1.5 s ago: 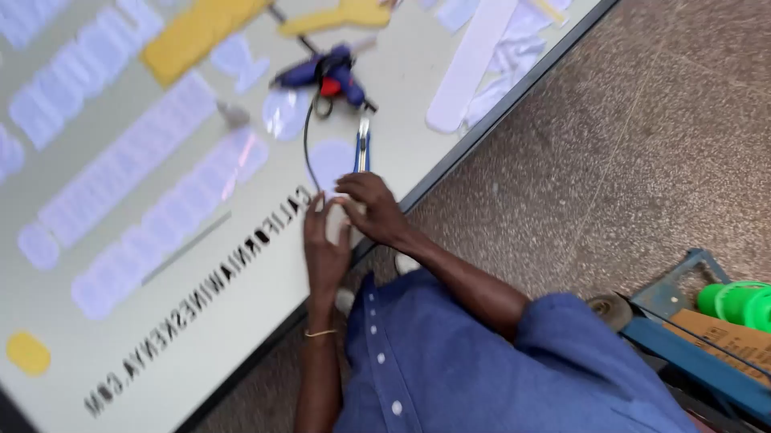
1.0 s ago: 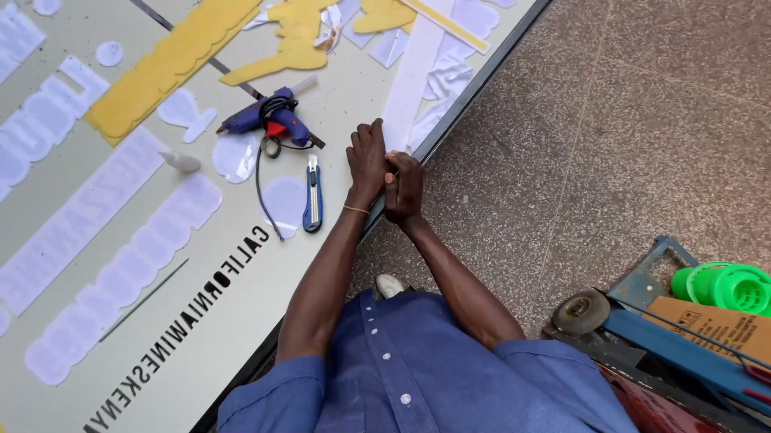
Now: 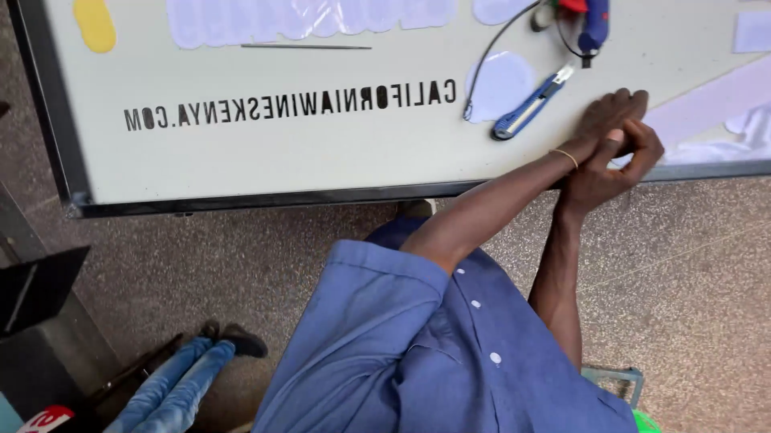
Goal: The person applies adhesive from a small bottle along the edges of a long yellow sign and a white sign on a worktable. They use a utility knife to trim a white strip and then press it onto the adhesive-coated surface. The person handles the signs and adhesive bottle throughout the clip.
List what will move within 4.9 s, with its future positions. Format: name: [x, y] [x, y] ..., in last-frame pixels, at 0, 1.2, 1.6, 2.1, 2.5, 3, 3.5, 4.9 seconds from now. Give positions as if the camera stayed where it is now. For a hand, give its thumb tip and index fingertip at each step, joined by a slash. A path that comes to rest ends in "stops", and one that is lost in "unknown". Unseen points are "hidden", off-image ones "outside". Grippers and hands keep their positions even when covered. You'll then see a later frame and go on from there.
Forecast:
long white and yellow sign strip: [717, 102] outside [728, 82] [707, 137] [653, 151] [426, 113] [205, 89] [171, 100]
left hand: [638, 122]/[637, 117] [594, 120]/[592, 103] [494, 102]/[495, 84] [471, 173]/[465, 148] [537, 153]/[503, 126] [390, 117]/[398, 93] [201, 94]/[209, 72] [143, 85]/[142, 63]
right hand: [622, 128]/[622, 126] [663, 102]/[663, 86] outside [755, 108]/[733, 89] [717, 154]/[676, 100] [517, 111]/[502, 82] [614, 115]/[640, 69] [403, 108]/[411, 92]

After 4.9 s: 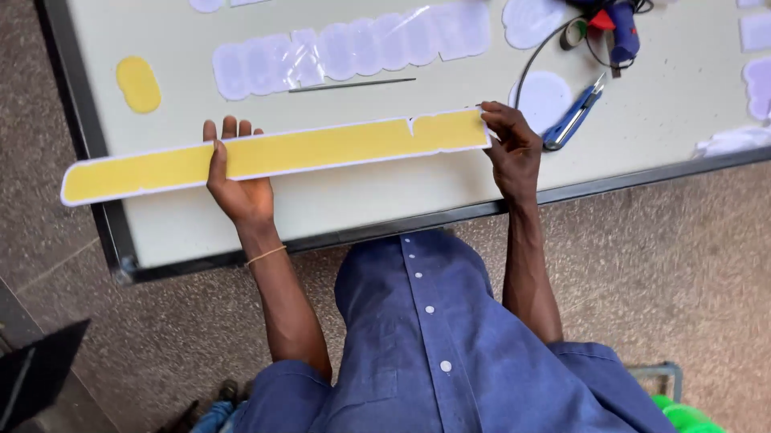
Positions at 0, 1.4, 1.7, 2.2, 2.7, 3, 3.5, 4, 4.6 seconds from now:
long white and yellow sign strip: [279, 154] [345, 139] [330, 136] [329, 141] [324, 136] [333, 125] [371, 101] [321, 73] [327, 143]
left hand: [216, 144]/[209, 123] [174, 177]/[166, 180] [142, 181]/[148, 176] [154, 205]/[155, 183] [154, 184]/[150, 182] [154, 179]/[143, 177] [251, 197]/[263, 185] [336, 166]/[327, 144] [211, 191]/[181, 190]
right hand: [476, 131]/[485, 116] [507, 107]/[515, 103] [502, 95]/[506, 92] [497, 104]/[500, 97] [520, 97]/[520, 79] [485, 115]/[493, 109] [475, 40]/[478, 28] [340, 139]/[338, 98] [439, 111]/[447, 109]

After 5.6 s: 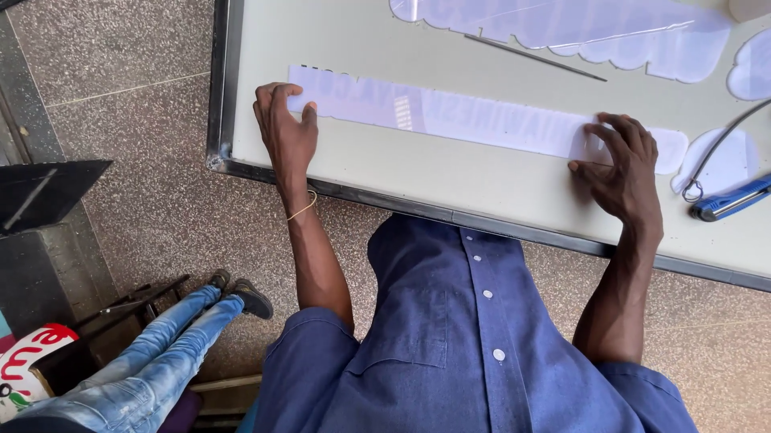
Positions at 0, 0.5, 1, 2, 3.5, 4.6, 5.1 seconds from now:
left hand: [311, 108]/[300, 96] [305, 104]/[297, 83] [315, 99]/[291, 77] [312, 105]/[306, 84] [313, 101]/[304, 83] [401, 156]/[397, 148] [365, 140]/[329, 119]
right hand: [573, 165]/[588, 130] [569, 160]/[590, 129] [574, 159]/[591, 129] [656, 193]/[674, 176] [684, 198]/[718, 173] [652, 204]/[655, 181] [671, 187]/[663, 177]

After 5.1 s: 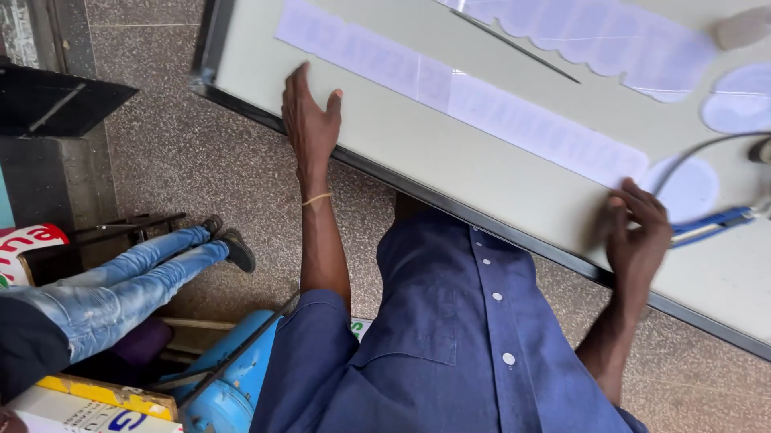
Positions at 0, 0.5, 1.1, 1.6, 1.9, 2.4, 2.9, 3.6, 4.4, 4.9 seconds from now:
long white and yellow sign strip: [458, 96] [454, 96] [453, 97] [452, 92] [460, 95] [445, 92] [443, 88] [448, 96] [440, 93] [445, 98]
blue utility knife: [711, 225] [711, 225] [711, 225] [711, 225] [711, 225] [711, 225] [711, 225] [693, 234] [627, 108] [574, 83]
left hand: [337, 92]/[305, 62] [316, 71]/[297, 47] [353, 84]/[337, 57] [452, 130]/[441, 108] [497, 148]/[495, 120] [510, 141]/[505, 115] [519, 135]/[508, 117] [523, 136]/[511, 121] [537, 147]/[510, 120] [537, 146]/[509, 117]
right hand: [614, 199]/[611, 190] [592, 191]/[601, 188] [606, 199]/[608, 190] [613, 199]/[609, 194] [629, 203]/[632, 190] [687, 206]/[687, 191] [597, 144]/[595, 123] [715, 254]/[702, 225] [594, 108]/[583, 89] [540, 87]/[532, 78]

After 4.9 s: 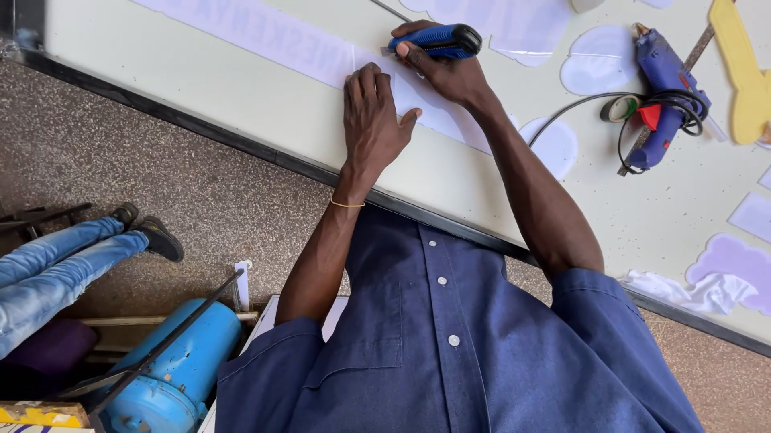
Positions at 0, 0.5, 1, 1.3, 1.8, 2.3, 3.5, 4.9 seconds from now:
blue utility knife: [434, 41] [424, 39] [419, 39] [429, 42] [578, 117] [554, 144] [414, 116] [587, 229]
left hand: [419, 110]/[386, 79] [418, 110]/[387, 82] [418, 109]/[387, 83] [419, 111]/[387, 79] [419, 111]/[388, 84] [414, 110]/[387, 84] [385, 85]/[388, 79] [387, 112]/[395, 57]
right hand: [399, 45]/[395, 37] [390, 43]/[385, 33] [383, 45]/[380, 35] [393, 50]/[391, 42] [539, 121]/[539, 112] [515, 141]/[516, 122] [385, 122]/[382, 104] [571, 222]/[584, 195]

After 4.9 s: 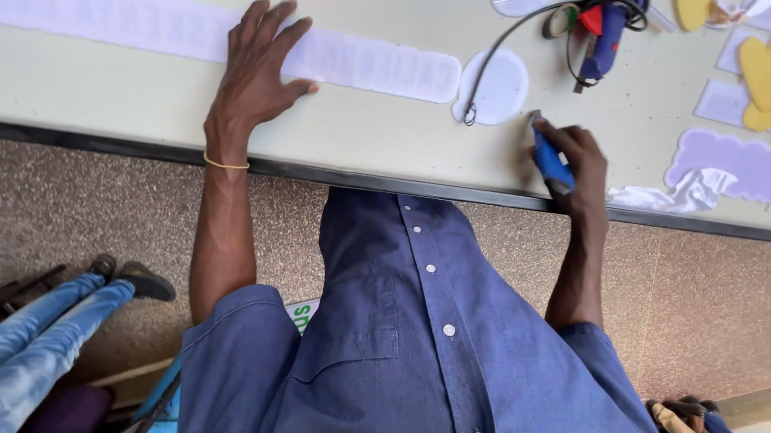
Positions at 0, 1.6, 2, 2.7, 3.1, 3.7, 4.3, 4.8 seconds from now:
long white and yellow sign strip: [217, 34] [132, 9] [155, 50] [82, 25] [149, 48] [131, 51] outside outside
blue utility knife: [549, 156] hidden [527, 161] stops
small white adhesive bottle: hidden hidden [397, 48] [358, 63] [367, 80] [328, 165] [268, 167] [395, 121]
left hand: [315, 86]/[305, 22] [228, 59]/[241, 51] [262, 87]/[268, 80] [232, 61]/[240, 53] [170, 72]/[119, 57] [201, 66]/[135, 75] [144, 2]/outside outside
right hand: [533, 153]/[538, 121] outside [398, 70]/[420, 45] [369, 62]/[394, 47] [374, 72]/[398, 45] [330, 159]/[331, 129] [279, 168]/[279, 132] [394, 122]/[425, 117]

